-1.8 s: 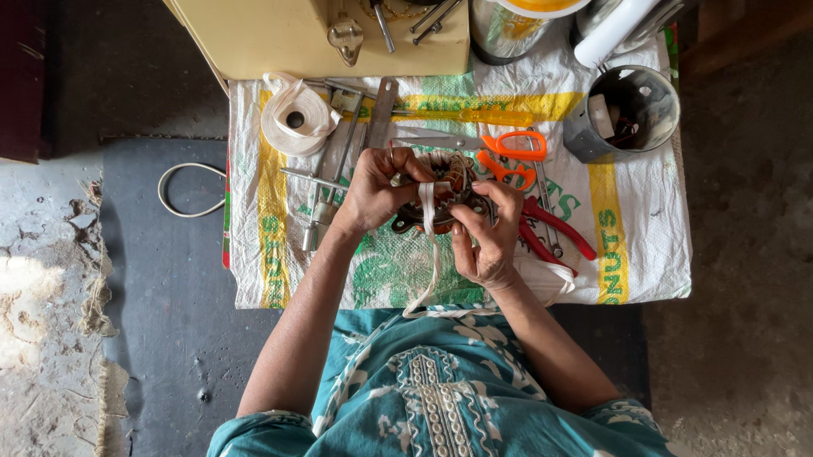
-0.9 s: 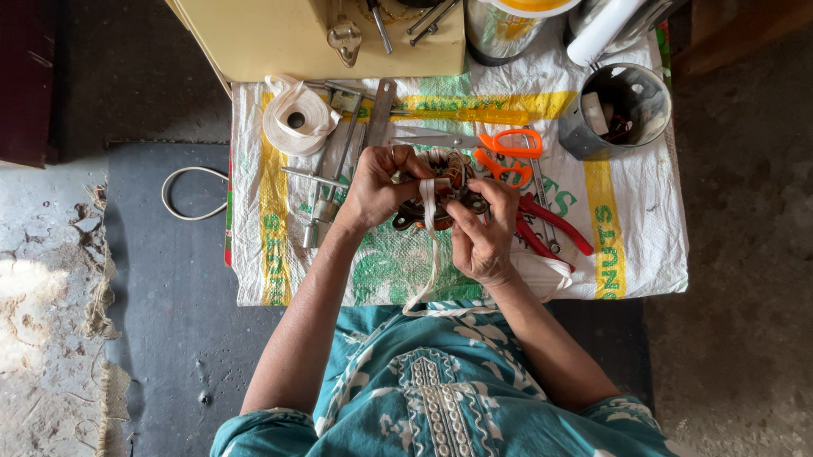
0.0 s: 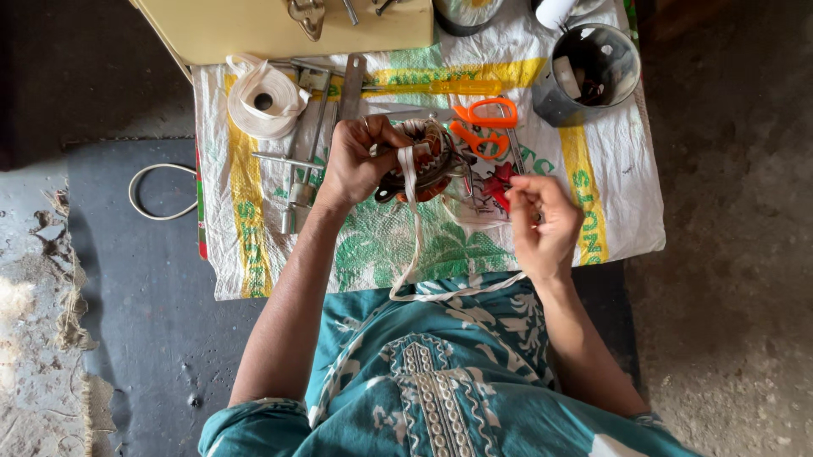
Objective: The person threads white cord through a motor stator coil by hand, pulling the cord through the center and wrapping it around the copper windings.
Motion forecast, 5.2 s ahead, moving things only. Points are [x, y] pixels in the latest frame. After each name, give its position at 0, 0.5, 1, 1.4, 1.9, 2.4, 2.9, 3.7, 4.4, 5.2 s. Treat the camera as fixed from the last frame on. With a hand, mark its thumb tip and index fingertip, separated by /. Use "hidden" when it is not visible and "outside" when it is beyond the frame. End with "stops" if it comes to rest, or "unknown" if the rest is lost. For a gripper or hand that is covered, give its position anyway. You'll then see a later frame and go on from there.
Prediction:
white cord: [406, 277] [411, 265] [410, 267] [410, 267] [409, 265] stops
right hand: [512, 194]/[511, 185] [445, 209]/[450, 202] [506, 210]/[506, 201] [453, 184]/[452, 178] [444, 178]/[447, 171] [449, 173]/[448, 167] [446, 178]/[457, 179] [430, 181]/[437, 181] [422, 182]/[433, 183] [430, 189]/[444, 196]

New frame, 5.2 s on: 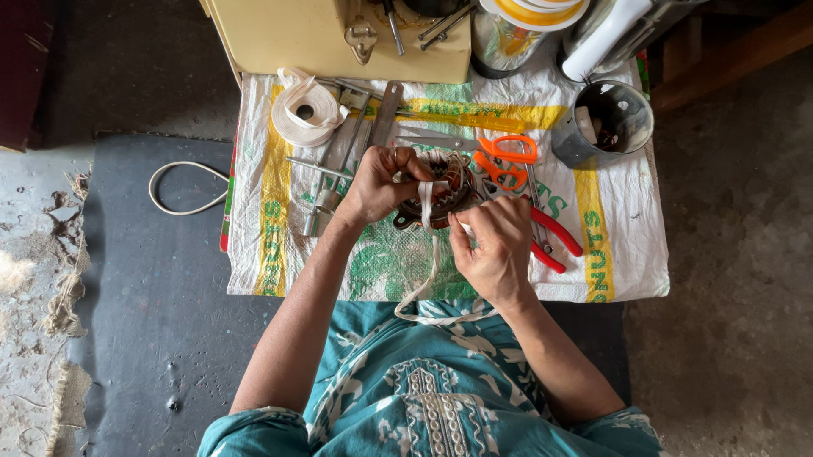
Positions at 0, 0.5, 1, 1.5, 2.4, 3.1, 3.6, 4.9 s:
copper-wound motor stator: [437, 190] [436, 191] [435, 191] [435, 192] [441, 206] [448, 223] [449, 226] [446, 208]
white cord: [426, 286] [425, 286] [424, 286] [424, 287] [424, 290] [415, 297] [413, 297] [452, 258]
left hand: [438, 190]/[424, 188] [438, 191]/[424, 189] [438, 190]/[423, 189] [438, 191]/[425, 190] [424, 216]/[440, 209] [435, 227]/[442, 221] [437, 229]/[444, 223] [439, 233]/[450, 230]
right hand: [450, 218]/[463, 226] [465, 211]/[473, 218] [463, 207]/[473, 215] [453, 206]/[464, 213] [464, 183]/[456, 166] [454, 204]/[443, 191] [452, 206]/[441, 195] unknown

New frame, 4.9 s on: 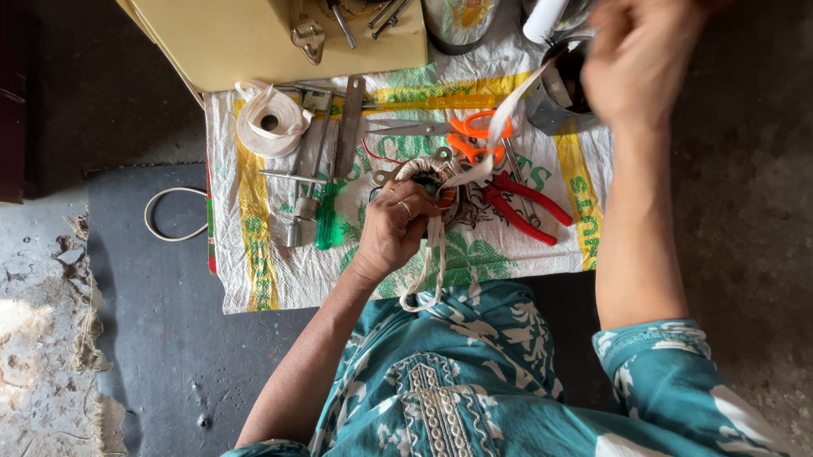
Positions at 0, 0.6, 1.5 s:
white cord: [440, 241] [445, 257] [509, 121]

